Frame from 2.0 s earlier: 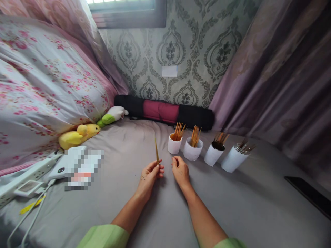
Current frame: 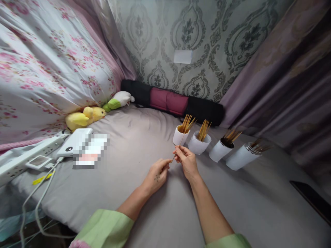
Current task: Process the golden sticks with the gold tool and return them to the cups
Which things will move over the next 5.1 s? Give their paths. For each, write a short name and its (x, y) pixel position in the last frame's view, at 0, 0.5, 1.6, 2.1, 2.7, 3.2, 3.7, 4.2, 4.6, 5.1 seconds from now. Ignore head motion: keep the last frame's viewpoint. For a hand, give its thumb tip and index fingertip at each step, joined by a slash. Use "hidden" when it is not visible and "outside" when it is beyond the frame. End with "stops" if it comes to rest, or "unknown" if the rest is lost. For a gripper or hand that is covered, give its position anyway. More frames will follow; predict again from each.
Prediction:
golden stick: (176, 152) (177, 152) (177, 150) (178, 150) (179, 150) (180, 149) (180, 149) (183, 144) (193, 131) (201, 116)
left hand: (168, 166)/(176, 161) (171, 166)/(174, 164) (169, 168)/(171, 161) (170, 168)/(171, 161) (170, 168)/(170, 162) (170, 168)/(171, 162) (170, 168)/(171, 162) (169, 164)/(170, 161) stops
right hand: (178, 148)/(175, 147) (178, 149)/(175, 147) (177, 150)/(174, 148) (178, 150)/(175, 148) (188, 136)/(185, 136) (190, 134)/(190, 130) (191, 133)/(192, 131) (198, 126)/(199, 126) (210, 112)/(211, 112) (221, 101)/(222, 101)

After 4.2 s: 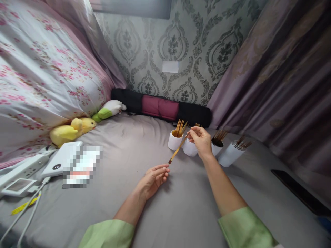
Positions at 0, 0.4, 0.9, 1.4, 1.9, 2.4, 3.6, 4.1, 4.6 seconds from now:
golden stick: (179, 147) (187, 135) (192, 121) (188, 122) (183, 126) (181, 128) hidden hidden hidden
right hand: (191, 130)/(192, 129) (200, 116)/(201, 116) (208, 107)/(209, 106) (198, 108)/(197, 107) (188, 114)/(187, 113) (185, 117)/(184, 117) (188, 113)/(185, 119) (198, 111)/(190, 116) (208, 123)/(205, 122)

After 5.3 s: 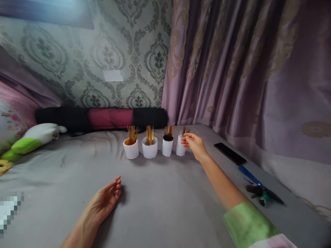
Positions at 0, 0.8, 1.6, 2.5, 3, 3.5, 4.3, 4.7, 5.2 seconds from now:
tall white cup with silver rim: (180, 146) (180, 146) (180, 143) (185, 130) (182, 125) (180, 124) stops
left hand: (118, 184)/(119, 178) (182, 154)/(183, 152) (175, 147)/(177, 138) stops
right hand: (186, 137)/(184, 135) (187, 138)/(183, 134) (184, 139)/(182, 137) (190, 124)/(190, 126) (184, 118)/(184, 122) (182, 118)/(182, 121) (185, 113)/(180, 116) (187, 115)/(182, 116) (187, 125)/(181, 127)

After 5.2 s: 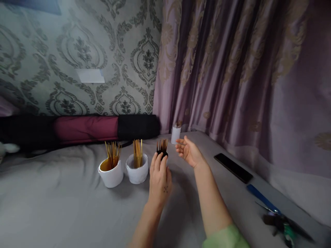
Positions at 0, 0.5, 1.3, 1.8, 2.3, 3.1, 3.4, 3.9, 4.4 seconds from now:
narrow white cup with black interior: (161, 161) (161, 161) (162, 163) (160, 163) (162, 162) (170, 154) (172, 150) (178, 144) (179, 142)
left hand: (167, 169)/(169, 157) (164, 168)/(166, 157) (162, 165)/(163, 158) (155, 162)/(156, 155) (148, 161)/(150, 157) (147, 163)/(149, 161) stops
right hand: (184, 138)/(177, 142) (174, 147)/(164, 154) (167, 157)/(164, 159) (166, 157)/(165, 160) (168, 153)/(168, 157) (176, 147)/(176, 149) (177, 143)/(176, 145) (181, 137)/(180, 139) (180, 135)/(179, 137)

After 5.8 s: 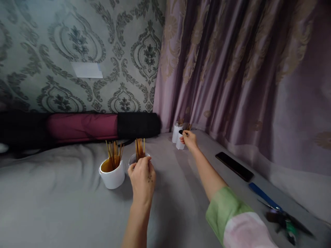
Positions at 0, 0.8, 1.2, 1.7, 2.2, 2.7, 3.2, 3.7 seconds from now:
wide white cup with pale interior: (138, 167) (138, 167) (138, 167) (138, 175) (134, 178) (133, 178) (137, 175) (156, 165)
left hand: (150, 163)/(152, 159) (148, 162)/(152, 158) (143, 158)/(146, 153) (122, 173)/(126, 162) (117, 186)/(119, 169) (118, 185)/(117, 169) (120, 184)/(116, 168) (121, 185)/(117, 168)
right hand: (183, 133)/(182, 132) (155, 149)/(151, 149) (150, 158)/(145, 156) (145, 167)/(144, 164) (142, 170)/(146, 168) (140, 169)/(143, 170) (140, 166)/(144, 168) (157, 158)/(159, 161)

